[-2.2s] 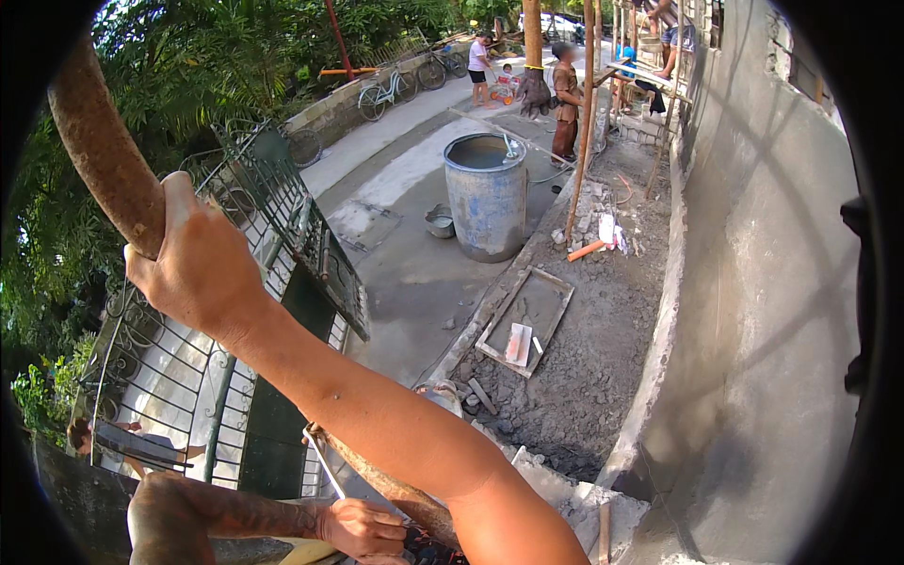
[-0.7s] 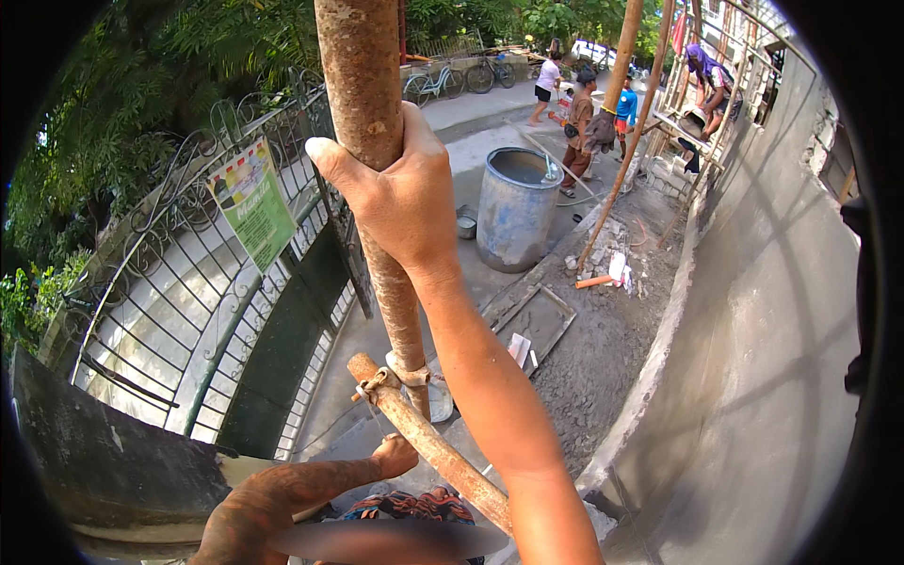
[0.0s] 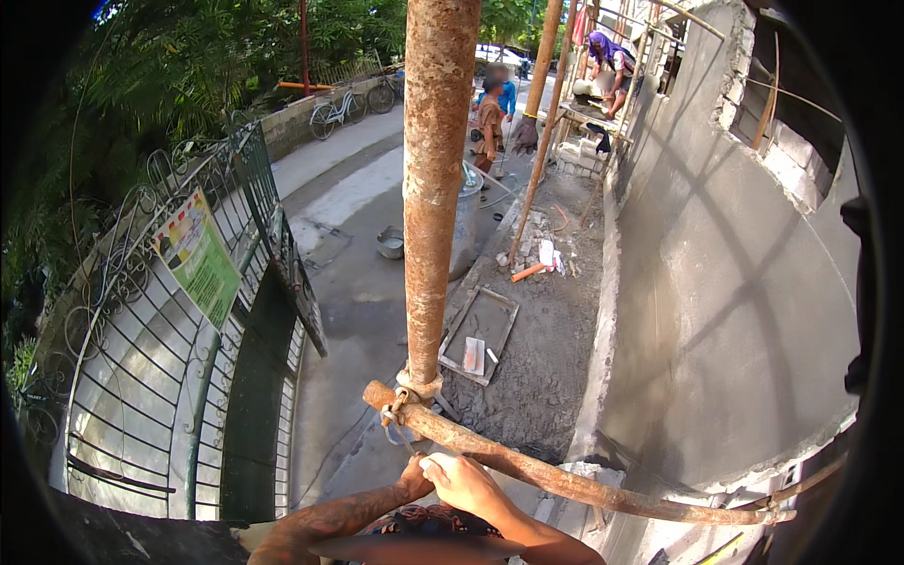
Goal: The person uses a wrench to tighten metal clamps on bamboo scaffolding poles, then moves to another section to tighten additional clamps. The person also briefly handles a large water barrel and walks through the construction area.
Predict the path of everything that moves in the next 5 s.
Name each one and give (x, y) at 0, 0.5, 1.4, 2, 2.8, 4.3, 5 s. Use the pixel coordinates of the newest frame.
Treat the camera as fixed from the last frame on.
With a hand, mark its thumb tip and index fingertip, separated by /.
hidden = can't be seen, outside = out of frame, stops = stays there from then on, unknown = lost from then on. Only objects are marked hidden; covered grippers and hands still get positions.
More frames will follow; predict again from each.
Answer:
small silver wrench: (405, 444) (402, 434) (413, 435) (399, 421) (407, 428) (432, 449) (427, 444)
left hand: (437, 473)/(439, 467) (422, 507)/(417, 500) (395, 417)/(401, 430) (387, 405)/(407, 420) (382, 409)/(392, 426) (411, 424)/(394, 423) (398, 414)/(401, 435)
right hand: (426, 456)/(427, 456) (402, 443)/(403, 452) (451, 472)/(438, 442) (418, 448)/(421, 438) (416, 459)/(420, 439) (431, 464)/(438, 467) (445, 469)/(457, 471)

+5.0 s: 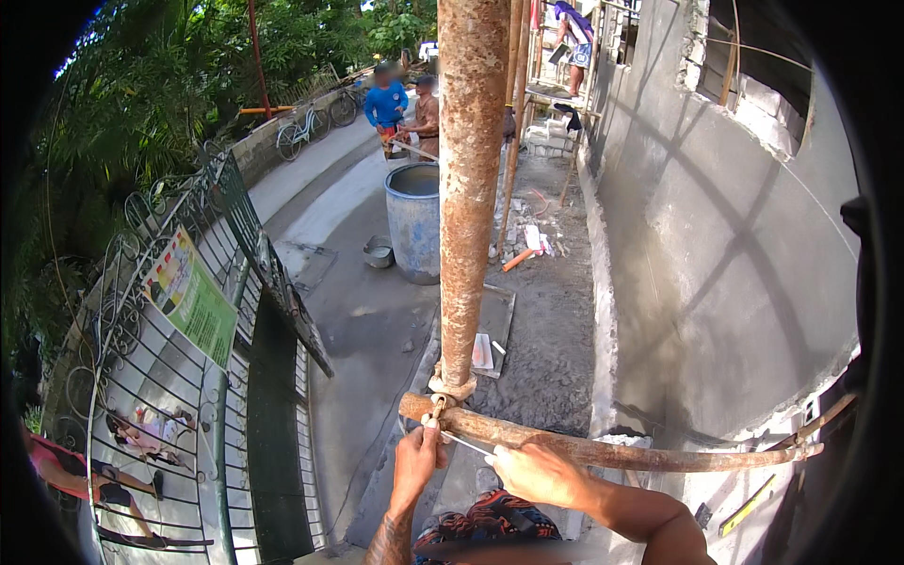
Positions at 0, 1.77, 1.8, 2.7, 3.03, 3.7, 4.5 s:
small silver wrench: (470, 446) (474, 441) (472, 442) hidden hidden (471, 427) (486, 435)
left hand: (434, 422)/(439, 442) (444, 426)/(434, 441) (442, 426)/(433, 441) (415, 408)/(437, 428) (425, 408)/(446, 432) (450, 418)/(473, 440) (455, 422)/(469, 448)
right hand: (494, 466)/(504, 466) (491, 464)/(512, 459) (490, 464)/(510, 459) (477, 444)/(477, 436) (485, 432)/(494, 432) (500, 441)/(530, 446) (504, 449)/(529, 447)

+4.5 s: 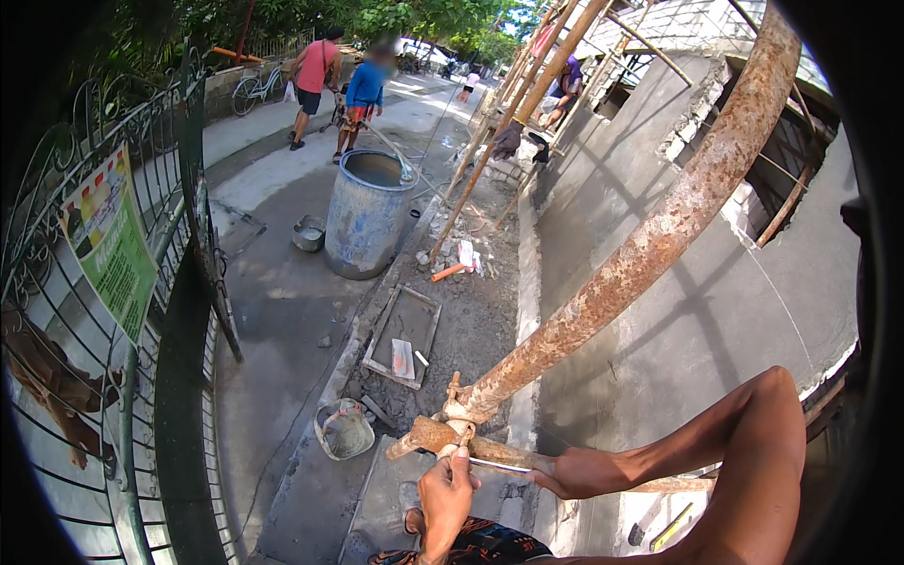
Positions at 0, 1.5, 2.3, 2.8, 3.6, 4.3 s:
small silver wrench: (503, 466) (468, 460) (469, 460) (472, 462) (473, 459) (488, 463)
left hand: (461, 451)/(470, 478) (434, 440)/(438, 464) (441, 440)/(440, 463) (443, 443)/(441, 467) (436, 440)/(434, 460) (436, 437)/(453, 460)
right hand: (532, 481)/(546, 476) (489, 480)/(492, 472) (488, 477)/(499, 469) (492, 478)/(500, 473) (496, 475)/(498, 471) (543, 486)/(536, 481)

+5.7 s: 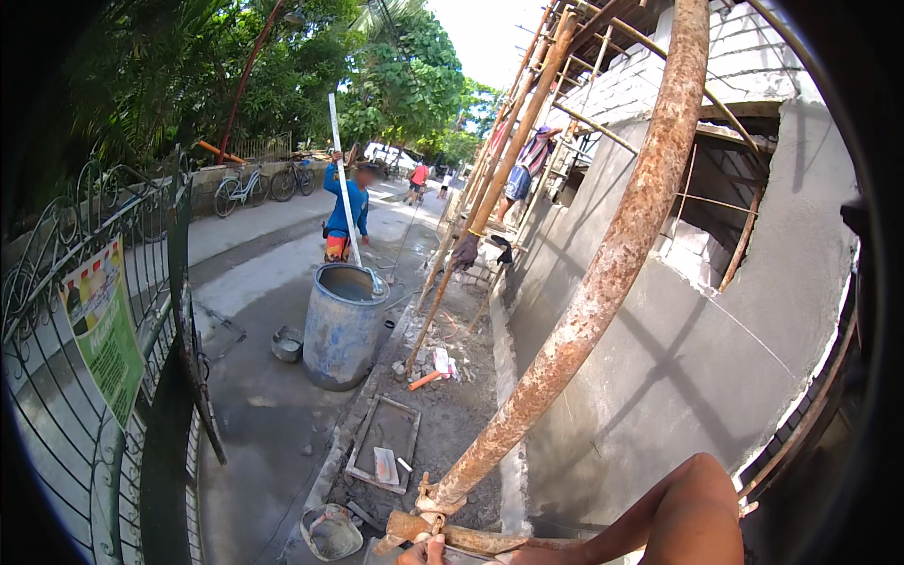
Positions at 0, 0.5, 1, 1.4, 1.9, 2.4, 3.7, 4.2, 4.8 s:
small silver wrench: (475, 554) (445, 553) (457, 545) (459, 540) (456, 543) (446, 548) (465, 545) (478, 549) (479, 556)
left hand: (436, 534)/(442, 547) (413, 534)/(417, 550) (427, 528)/(436, 547) (431, 524)/(435, 543) (429, 527)/(429, 545) (419, 531)/(422, 549) (429, 533)/(444, 551) (442, 537)/(452, 554) (448, 541)/(444, 560)
right hand: outside/(497, 563) outside (479, 555)/outside (483, 547)/outside (478, 557)/outside (470, 560)/outside (495, 563)/outside (495, 562)/(516, 564) outside

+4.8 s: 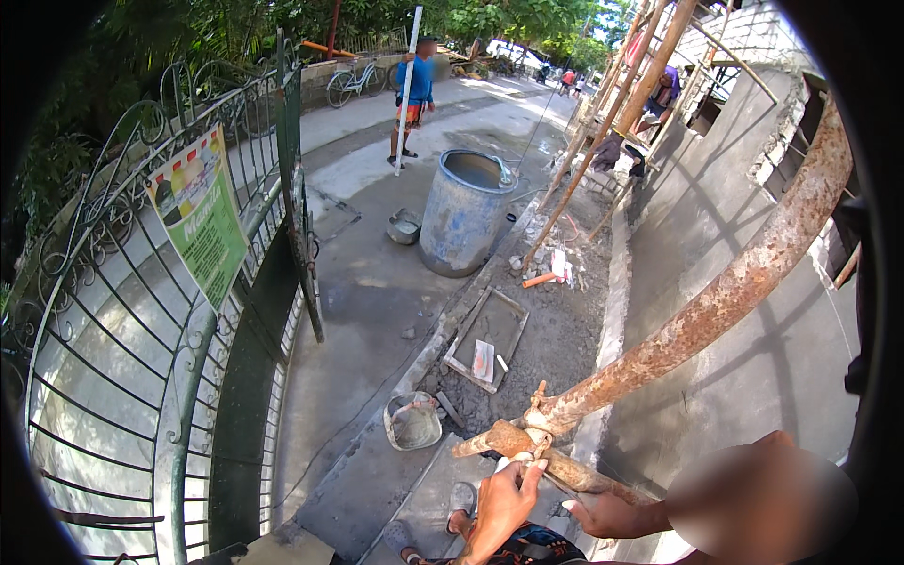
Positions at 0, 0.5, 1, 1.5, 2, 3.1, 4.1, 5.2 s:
small silver wrench: (559, 486) (556, 483) (536, 478) (494, 499) hidden hidden hidden hidden
left hand: (541, 463)/(527, 483) (537, 460)/(525, 479) (507, 447)/(507, 469) (494, 472)/(483, 493) (604, 508)/(590, 506) (584, 474)/(558, 476) (591, 463)/(569, 462) (655, 344)/(633, 330)
right hand: (567, 512)/(580, 517) (564, 512)/(571, 508) (554, 500)/(555, 510) (508, 524)/(508, 530) outside (538, 550)/(538, 548) (632, 469)/(627, 482) (636, 474)/(632, 486)

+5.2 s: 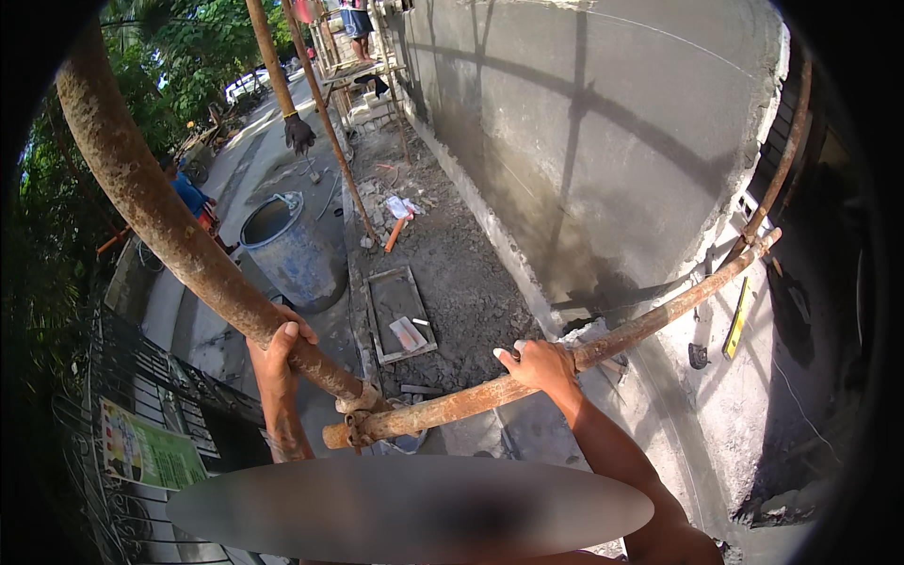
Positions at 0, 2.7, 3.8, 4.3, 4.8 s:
left hand: (292, 327)/(295, 319) (295, 351)/(298, 353) (278, 304)/(280, 305) (281, 310)/(280, 315) (252, 260)/(252, 262)
right hand: (503, 353)/(524, 357) (431, 261)/(491, 277) (245, 292)/(248, 292) (287, 286)/(293, 290) (313, 259)/(324, 256)

